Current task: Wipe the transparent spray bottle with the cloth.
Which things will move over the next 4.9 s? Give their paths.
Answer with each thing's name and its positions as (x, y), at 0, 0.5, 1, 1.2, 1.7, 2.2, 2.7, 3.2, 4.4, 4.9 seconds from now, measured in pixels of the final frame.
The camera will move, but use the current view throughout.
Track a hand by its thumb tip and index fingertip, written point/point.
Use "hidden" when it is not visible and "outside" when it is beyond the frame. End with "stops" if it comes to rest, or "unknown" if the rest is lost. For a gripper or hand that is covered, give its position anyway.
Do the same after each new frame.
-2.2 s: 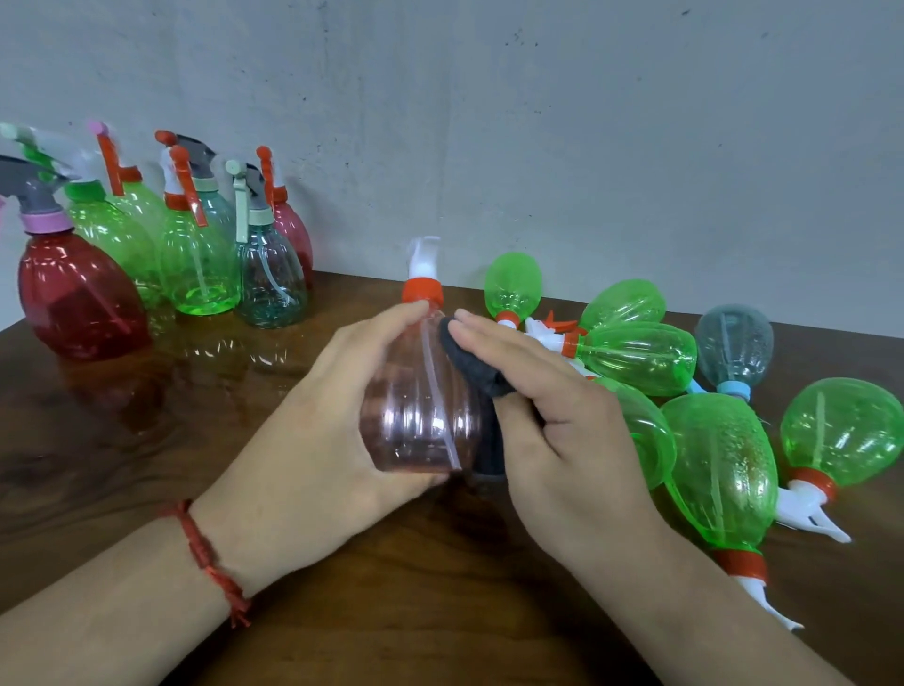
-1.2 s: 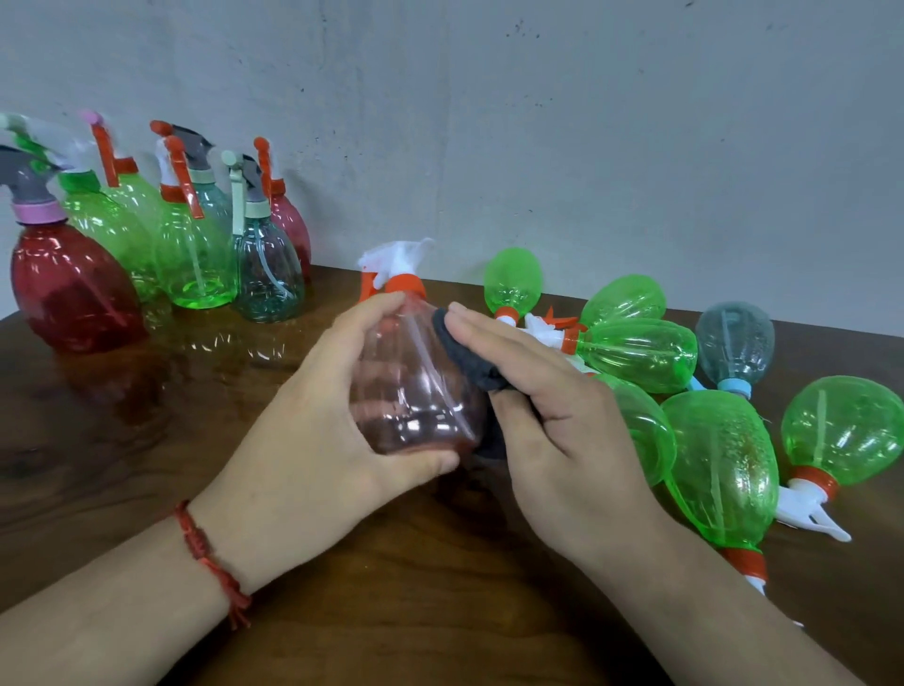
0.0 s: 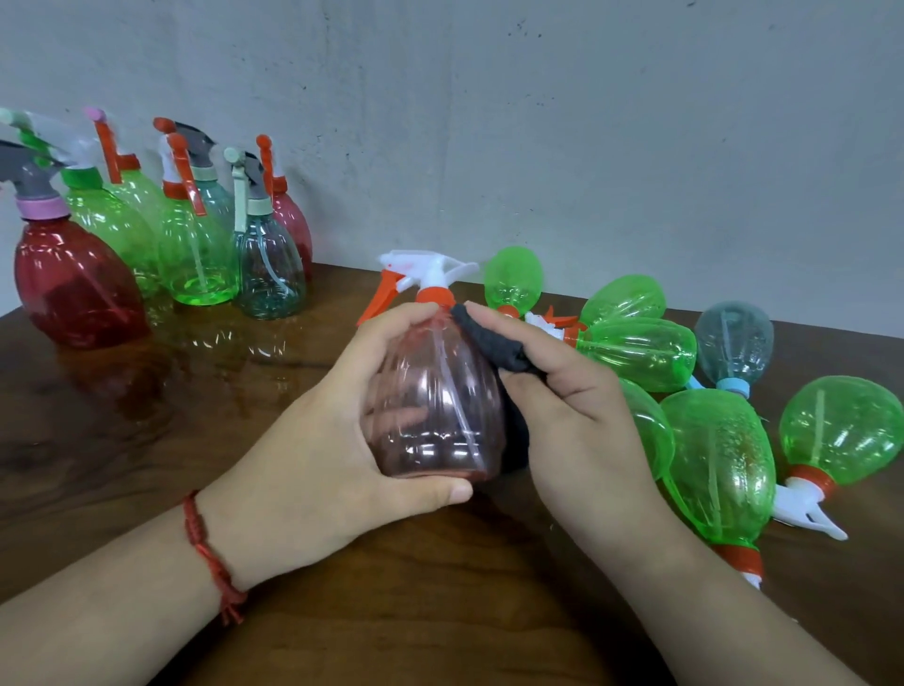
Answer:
transparent pale pink spray bottle: (438, 392) (396, 361) (357, 332) (399, 363) (436, 385) (423, 383) (362, 341) (433, 380) (361, 336) (440, 380)
dark gray cloth: (506, 373) (477, 392) (446, 412) (467, 397) (508, 377) (473, 385) (445, 414) (503, 378) (447, 409) (509, 372)

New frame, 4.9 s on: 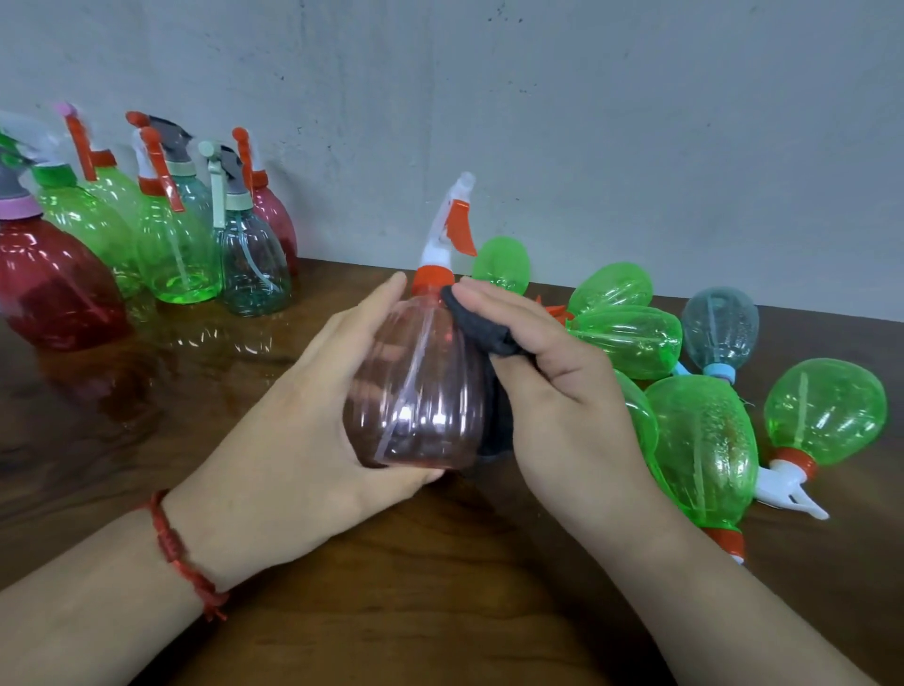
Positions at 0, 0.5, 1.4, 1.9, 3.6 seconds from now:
transparent pale pink spray bottle: (421, 373) (419, 383) (396, 367) (422, 394) (423, 384)
dark gray cloth: (492, 364) (472, 365) (461, 384) (488, 372) (493, 367)
left hand: (441, 489)/(421, 288) (445, 486)/(432, 322) (431, 460)/(405, 295) (427, 372)/(430, 317) (464, 437)/(456, 290)
right hand: (508, 355)/(467, 308) (497, 380)/(445, 313) (491, 384)/(431, 319) (500, 365)/(455, 312) (507, 359)/(465, 311)

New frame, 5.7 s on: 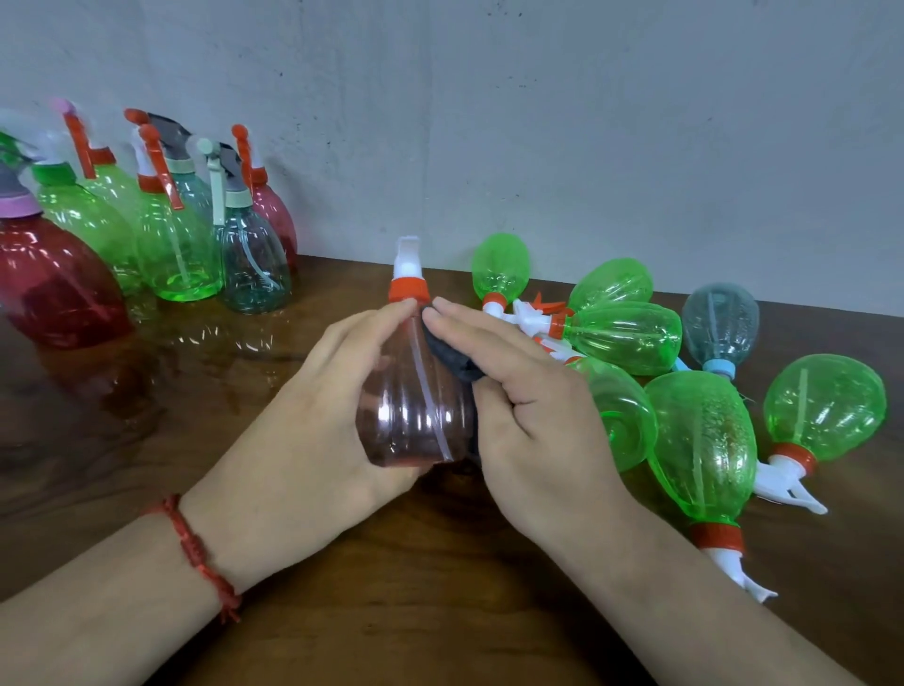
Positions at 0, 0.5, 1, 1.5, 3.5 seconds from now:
transparent pale pink spray bottle: (414, 382) (355, 342) (429, 375) (411, 374) (357, 337)
dark gray cloth: (462, 372) (435, 403) (508, 367) (465, 373) (440, 399)
left hand: (441, 468)/(423, 301) (425, 430)/(366, 282) (459, 493)/(436, 289) (443, 467)/(415, 292) (435, 422)/(374, 281)
right hand: (494, 380)/(436, 313) (467, 393)/(392, 339) (496, 350)/(467, 300) (494, 385)/(432, 320) (474, 397)/(404, 337)

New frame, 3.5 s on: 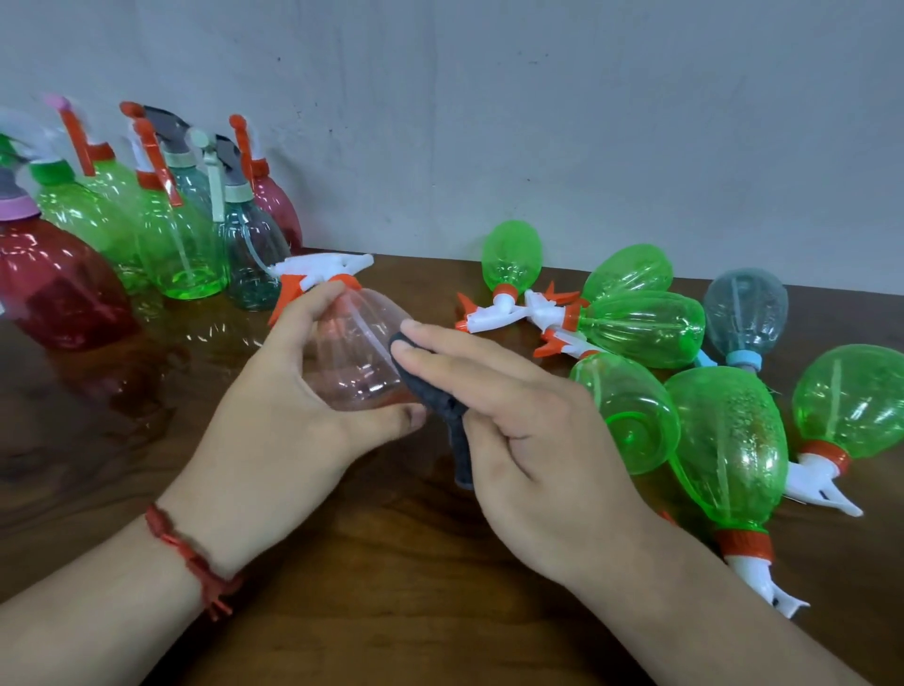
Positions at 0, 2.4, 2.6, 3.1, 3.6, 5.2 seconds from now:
transparent pale pink spray bottle: (360, 341) (398, 378) (353, 341) (356, 333) (360, 352) (355, 349)
dark gray cloth: (448, 406) (483, 388) (445, 380) (437, 419) (445, 394) (449, 386)
left hand: (443, 429)/(377, 280) (413, 350)/(440, 347) (338, 291)/(397, 307) (343, 288)/(340, 284) (350, 302)/(349, 296) (345, 300)/(338, 264)
right hand: (483, 402)/(409, 341) (489, 382)/(449, 324) (462, 385)/(421, 315) (451, 372)/(418, 327) (463, 380)/(422, 304) (465, 358)/(437, 298)

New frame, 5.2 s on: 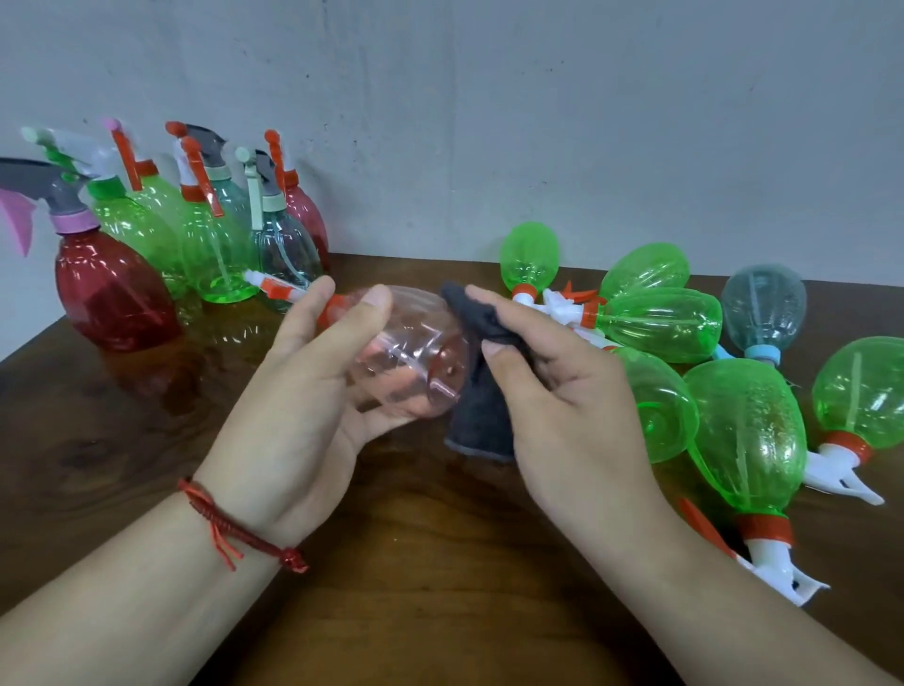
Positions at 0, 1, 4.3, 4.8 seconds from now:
transparent pale pink spray bottle: (393, 344) (400, 315) hidden (417, 326)
dark gray cloth: (479, 378) (497, 391) hidden (510, 401)
left hand: (386, 298)/(375, 267) (407, 350)/(357, 204) unknown
right hand: (493, 351)/(467, 296) (498, 358)/(478, 311) unknown

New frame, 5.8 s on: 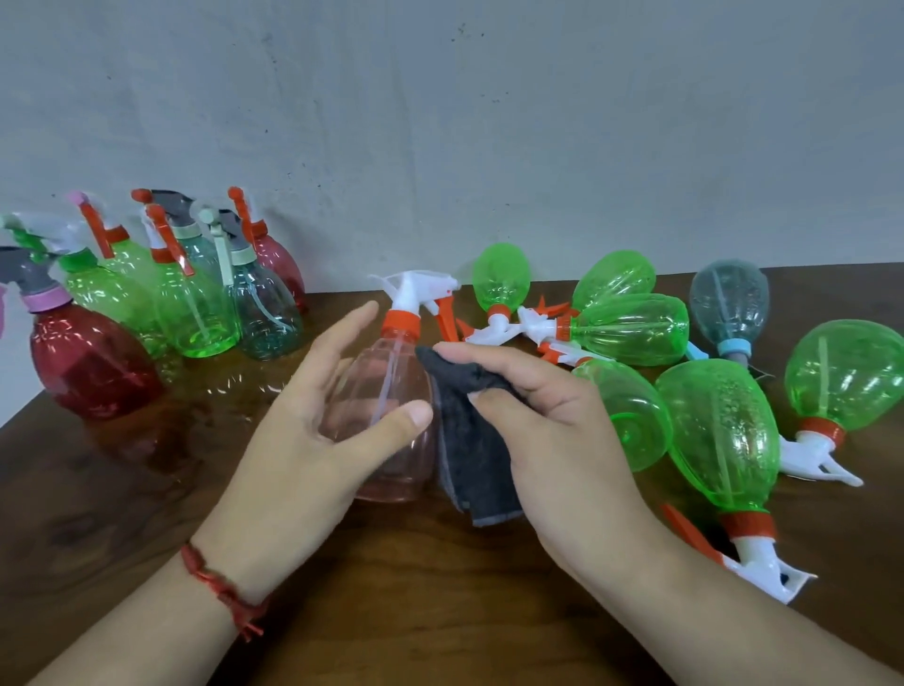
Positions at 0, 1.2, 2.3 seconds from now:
transparent pale pink spray bottle: (383, 405) (385, 399) (422, 435)
dark gray cloth: (473, 436) (483, 384) (542, 351)
left hand: (436, 414)/(389, 304) (398, 412)/(375, 300) (457, 491)/(460, 368)
right hand: (481, 389)/(444, 351) (520, 378)/(466, 343) (561, 335)/(519, 291)

